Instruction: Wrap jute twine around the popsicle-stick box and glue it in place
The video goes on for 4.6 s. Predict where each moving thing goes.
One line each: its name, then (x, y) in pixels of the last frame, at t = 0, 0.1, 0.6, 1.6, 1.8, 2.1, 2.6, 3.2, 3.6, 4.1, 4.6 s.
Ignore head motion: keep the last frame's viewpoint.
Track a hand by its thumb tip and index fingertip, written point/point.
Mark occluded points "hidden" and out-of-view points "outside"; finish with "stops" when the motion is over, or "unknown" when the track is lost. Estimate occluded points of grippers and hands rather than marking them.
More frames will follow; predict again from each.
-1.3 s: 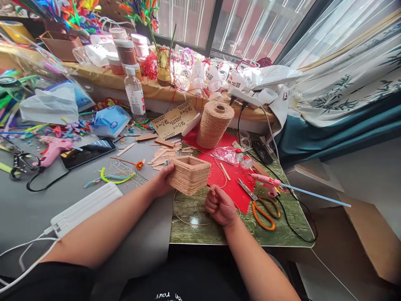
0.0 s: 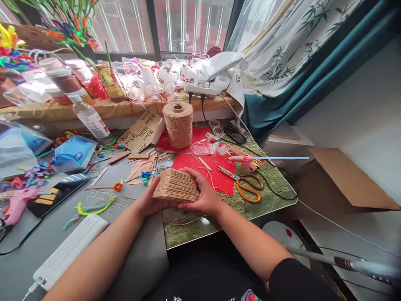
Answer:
twine-wrapped popsicle-stick box: (175, 186) (177, 188) (183, 190) (187, 194) (188, 196) (189, 197) (190, 198) (183, 192) (188, 195) (188, 195) (186, 200)
left hand: (157, 174)/(179, 178) (160, 176)/(178, 176) (180, 208)/(178, 175) (182, 219)/(183, 187) (180, 217)/(180, 176) (180, 217)/(183, 179) (182, 219)/(182, 177) (183, 216)/(174, 174) (183, 218)/(182, 178) (180, 218)/(179, 176) (177, 216)/(182, 180)
right hand: (179, 210)/(186, 169) (181, 209)/(186, 174) (186, 209)/(188, 179) (198, 213)/(198, 176) (199, 215)/(199, 176) (198, 217)/(197, 177) (197, 219)/(200, 176) (186, 219)/(198, 172) (192, 219)/(197, 174) (190, 217)/(200, 173) (217, 179)/(216, 171)

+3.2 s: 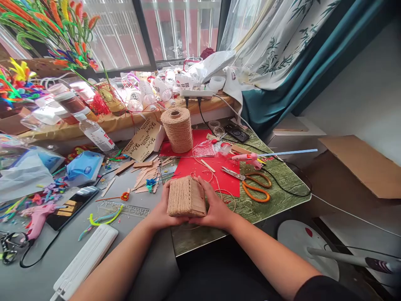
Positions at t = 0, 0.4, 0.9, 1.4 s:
twine-wrapped popsicle-stick box: (186, 197) (192, 201) (192, 201) (190, 206)
left hand: (188, 222)/(176, 180) (189, 224)/(185, 183) (186, 224)/(182, 182) (182, 222)/(184, 186)
right hand: (191, 225)/(200, 177) (197, 225)/(199, 179) (196, 223)/(203, 177) (220, 181)/(219, 174)

